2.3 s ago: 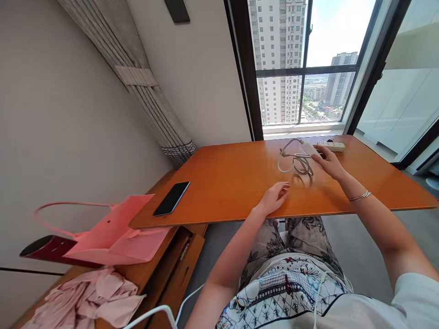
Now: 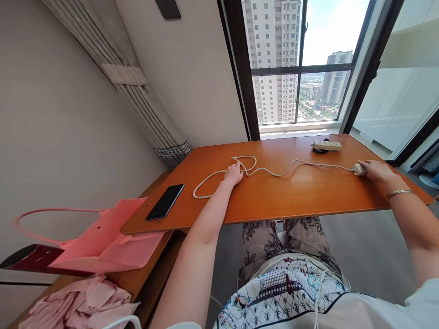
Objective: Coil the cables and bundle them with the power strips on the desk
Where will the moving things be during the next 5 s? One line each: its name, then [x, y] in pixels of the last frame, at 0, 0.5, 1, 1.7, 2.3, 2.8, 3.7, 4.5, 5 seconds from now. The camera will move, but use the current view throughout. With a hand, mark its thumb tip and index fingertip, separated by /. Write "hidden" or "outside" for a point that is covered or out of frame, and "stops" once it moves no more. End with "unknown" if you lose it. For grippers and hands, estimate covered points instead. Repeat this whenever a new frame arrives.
white power strip with white cable: [361, 169] [361, 168] [361, 168] [349, 162] [353, 159] stops
cream power strip with black cable: [327, 145] [327, 145] [327, 145] [327, 145] [327, 145] [310, 151] [328, 106] [368, 168] [368, 168]
left hand: [242, 172]/[242, 168] [192, 141]/[197, 144] [243, 166]/[242, 156] [237, 167]/[235, 172] [255, 166]/[256, 164] [268, 171]/[270, 169] [256, 148]/[242, 137] [229, 136]/[227, 135] [210, 143]/[213, 146]

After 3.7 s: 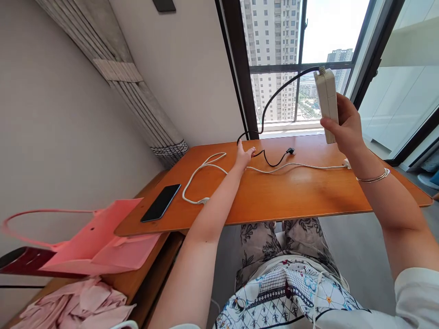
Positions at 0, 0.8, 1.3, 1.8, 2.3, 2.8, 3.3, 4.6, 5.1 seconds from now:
white power strip with white cable: [347, 164] [347, 164] [347, 164] [347, 164] [347, 164] [354, 161] [320, 164] [271, 167] [269, 170]
cream power strip with black cable: [328, 105] [368, 168] [369, 168] [363, 169] [372, 168] [371, 168] [328, 173] [283, 173] [282, 173]
left hand: [254, 147]/[240, 136] [227, 136]/[224, 134] [207, 142]/[210, 145] [222, 156]/[222, 158] [236, 161]/[236, 154] [250, 180]/[250, 165] [252, 142]/[248, 130] [268, 146]/[263, 154] [267, 162]/[262, 164]
right hand: [317, 121]/[326, 95] [370, 176]/[368, 165] [377, 158]/[373, 158] [362, 160]/[361, 158] [286, 191]/[278, 163] [273, 177]/[272, 179] [262, 75]/[270, 86] outside outside/[340, 27]

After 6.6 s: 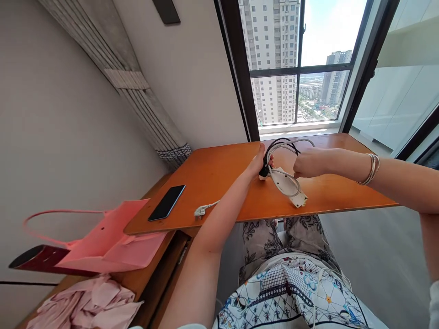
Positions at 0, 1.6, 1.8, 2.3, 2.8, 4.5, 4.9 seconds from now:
white power strip with white cable: [285, 178] [285, 176] [281, 173] [282, 176] [283, 174] [276, 167] [281, 179]
cream power strip with black cable: [291, 188] [300, 190] [296, 188] [297, 190] [300, 190] [292, 194] [272, 194]
left hand: [262, 139]/[272, 159] [276, 160]/[277, 167] [271, 158]/[274, 164] [279, 165]/[274, 168] [283, 165]/[275, 156] [267, 136]/[272, 134] [262, 149]/[264, 136]
right hand: [295, 176]/[305, 177] [274, 137]/[272, 140] [280, 153]/[275, 147] [286, 160]/[278, 151] [282, 151]/[283, 151] [280, 164]/[269, 160] [270, 154]/[270, 155]

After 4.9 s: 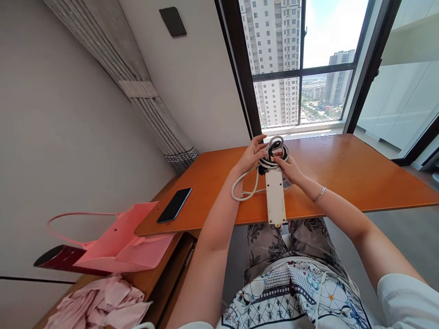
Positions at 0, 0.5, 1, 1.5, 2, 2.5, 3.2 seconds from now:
white power strip with white cable: [284, 181] [268, 182] [262, 189] [255, 184] [227, 174] stops
cream power strip with black cable: [275, 196] [252, 184] [252, 183] [248, 179] [220, 171] [216, 175] [216, 175]
left hand: [265, 152]/[267, 138] [263, 180]/[246, 161] [264, 191]/[243, 172] [258, 195]/[248, 175] [231, 183]/[222, 170] [245, 182]/[242, 172] [238, 183]/[240, 181]

